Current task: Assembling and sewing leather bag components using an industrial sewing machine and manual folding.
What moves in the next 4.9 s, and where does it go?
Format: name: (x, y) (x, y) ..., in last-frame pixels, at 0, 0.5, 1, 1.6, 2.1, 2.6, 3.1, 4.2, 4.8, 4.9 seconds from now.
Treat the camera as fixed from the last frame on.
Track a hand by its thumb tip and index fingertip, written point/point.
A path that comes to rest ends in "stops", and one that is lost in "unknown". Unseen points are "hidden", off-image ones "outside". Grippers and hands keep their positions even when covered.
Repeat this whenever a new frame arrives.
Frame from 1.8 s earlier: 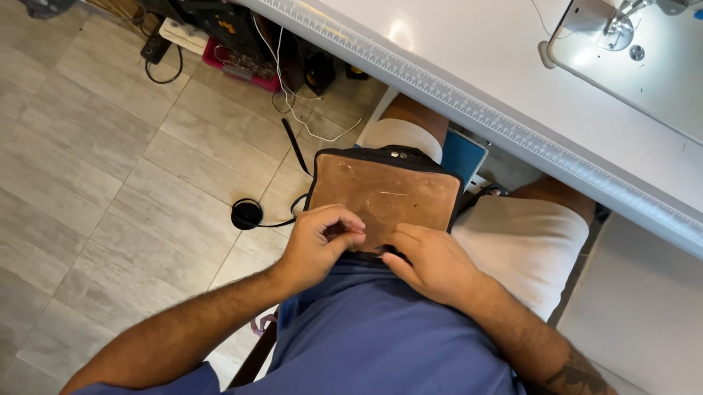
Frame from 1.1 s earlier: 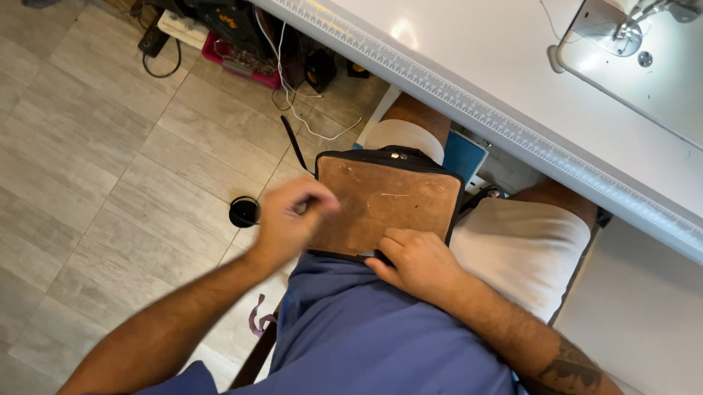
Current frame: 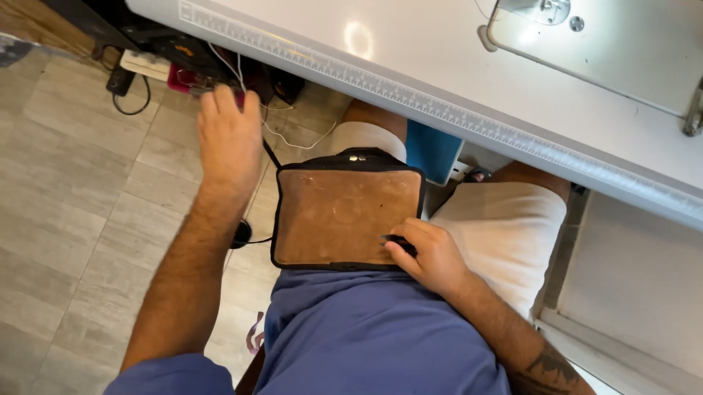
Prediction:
brown leather bag with black lining: (348, 214) (345, 212) (345, 212) (346, 212) (341, 220) (361, 192) (421, 204) (441, 204) (400, 216) (391, 212)
black thread snips: (402, 244) (395, 242) (394, 242) (417, 212) (406, 257) (451, 283) (506, 261) (519, 276) (512, 216) (500, 219)
left hand: (256, 114)/(257, 104) (290, 166)/(289, 142) (304, 176)/(313, 159) (340, 173)/(342, 151) (372, 176)/(372, 171) (332, 174)/(358, 108) (389, 210)/(368, 130) (405, 241)/(377, 175) (354, 184)/(344, 145) (345, 177)/(338, 145)
right hand: (387, 239)/(390, 235) (385, 239)/(389, 236) (385, 241)/(388, 236) (404, 212)/(411, 205) (385, 254)/(389, 244) (401, 252)/(404, 230) (418, 227)/(437, 198) (435, 241)/(446, 222) (495, 209)/(483, 205) (463, 205)/(473, 206)

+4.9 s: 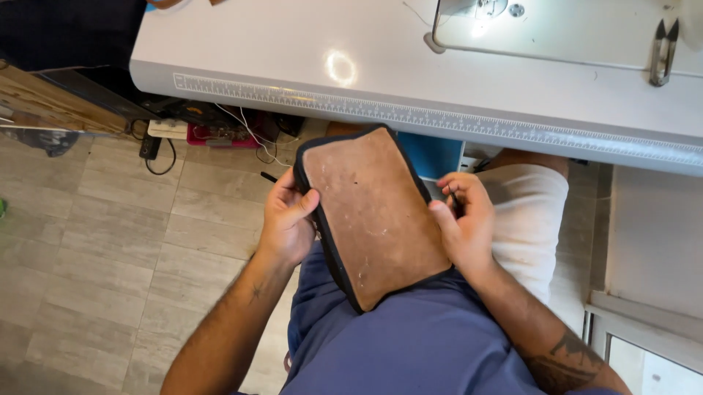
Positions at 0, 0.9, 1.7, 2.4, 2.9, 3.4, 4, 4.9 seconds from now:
brown leather bag with black lining: (371, 216) (375, 214) (374, 214) (376, 213) (351, 214) (341, 211) (355, 218) (357, 220)
black thread snips: (454, 202) (389, 275) (395, 273) (394, 273) (539, 116) (570, 93) stops
left hand: (322, 193)/(313, 167) (362, 278)/(339, 218) (366, 281)/(331, 214) (365, 280)/(330, 214) (324, 274)/(297, 198) (317, 278)/(290, 189) (305, 253)/(330, 246) (337, 184)/(327, 147)
right hand: (434, 197)/(447, 196) (376, 278)/(388, 264) (381, 275)/(390, 268) (383, 272)/(393, 266) (522, 117)/(532, 105) (431, 170)/(446, 128) (425, 204)/(418, 170) (398, 222)/(419, 176)

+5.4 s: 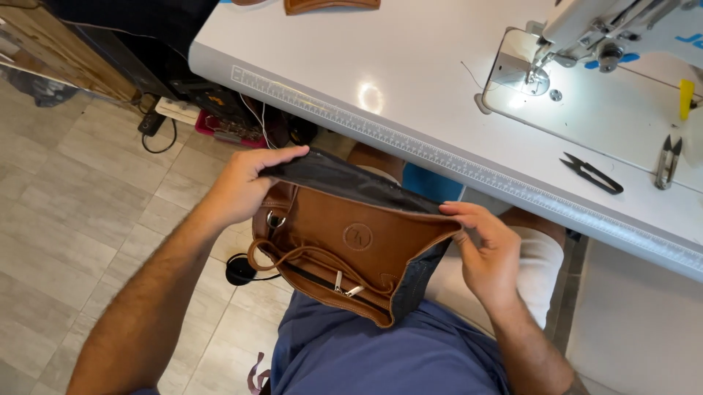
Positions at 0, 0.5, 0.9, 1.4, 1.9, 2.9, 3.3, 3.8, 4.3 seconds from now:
brown leather bag with black lining: (354, 236) (381, 198) (395, 196) (394, 70) (394, 70) (394, 70) (394, 70) (390, 96) (386, 91)
brown leather panel with handle: (330, 4) (330, 4) (330, 4) (330, 4) outside (429, 172) (393, 245) (394, 280) (384, 309)
left hand: (279, 178)/(307, 147) (313, 158)/(329, 114) (316, 130)/(333, 109) outside outside (323, 91)/(356, 68) (337, 99)/(354, 70) (351, 13)/(355, 21) outside
right hand: (447, 223)/(444, 223) (483, 217)/(478, 214) (512, 203)/(498, 202) (492, 127)/(502, 101) (489, 122)/(494, 116) (476, 186)/(506, 144) (474, 233)/(449, 230) (470, 266)/(461, 256) (467, 290)/(455, 276)

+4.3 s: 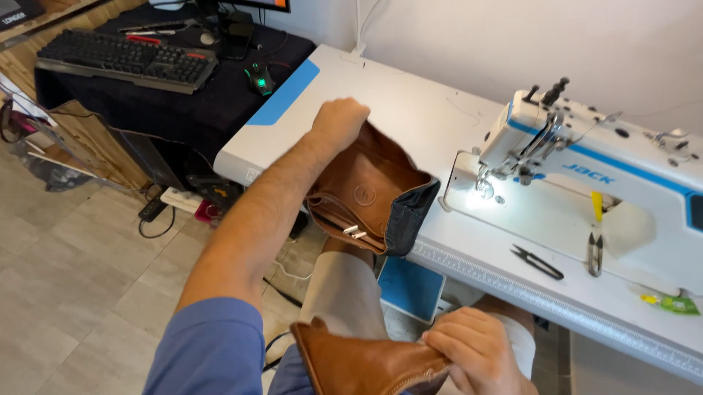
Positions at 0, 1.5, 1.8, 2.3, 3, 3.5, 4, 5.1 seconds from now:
brown leather bag with black lining: (370, 192) (218, 257) (329, 300) (340, 347) (345, 345) (340, 349) (338, 351) (343, 373)
brown leather panel with handle: (368, 362) (384, 158) stops
left hand: (344, 121)/(357, 124) (216, 217)/(220, 219) (318, 327)/(327, 326) outside outside outside outside (275, 379)/outside
right hand: (436, 349)/(427, 340) (427, 167)/(449, 155) (367, 233)/(361, 241) outside outside outside outside outside

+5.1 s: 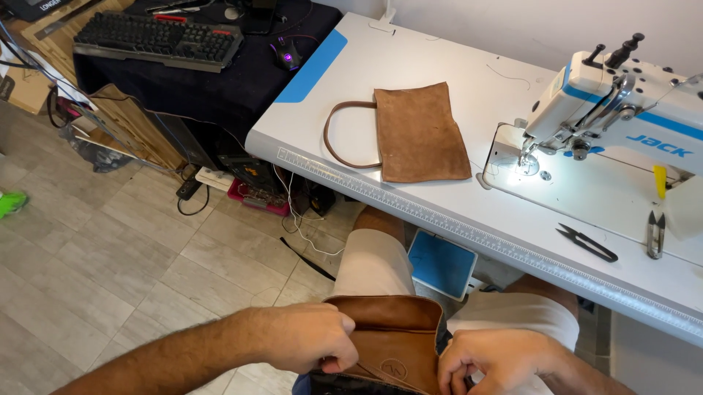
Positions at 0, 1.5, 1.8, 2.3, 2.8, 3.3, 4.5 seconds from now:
brown leather bag with black lining: (382, 351) (381, 353) (384, 356) (387, 356) (385, 355) (384, 354) (342, 328)
left hand: (317, 354)/(321, 370) (347, 391)/(372, 366) (351, 391)/(375, 377) outside/(382, 391) outside/(386, 388) outside/(385, 372) (305, 251)/(307, 253)
right hand: outside outside outside outside outside outside/(449, 393) (419, 284)/(420, 281)

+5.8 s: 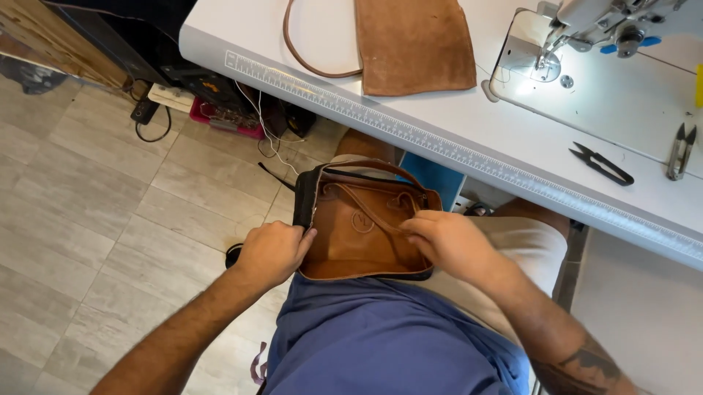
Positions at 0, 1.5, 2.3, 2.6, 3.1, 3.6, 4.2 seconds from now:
brown leather bag with black lining: (366, 223) (356, 232) stops
left hand: (314, 231)/(292, 249) (364, 179)/(361, 163) (368, 158)/(366, 164) (349, 137)/(354, 147) (351, 135)/(344, 131) (359, 150)/(345, 138) (370, 145)/(360, 135)
right hand: (409, 237)/(404, 230) (356, 186)/(363, 153) (364, 237)/(361, 205) (357, 311)/(348, 274) (371, 298)/(368, 290) (385, 235)/(390, 214) (408, 200)/(407, 200)

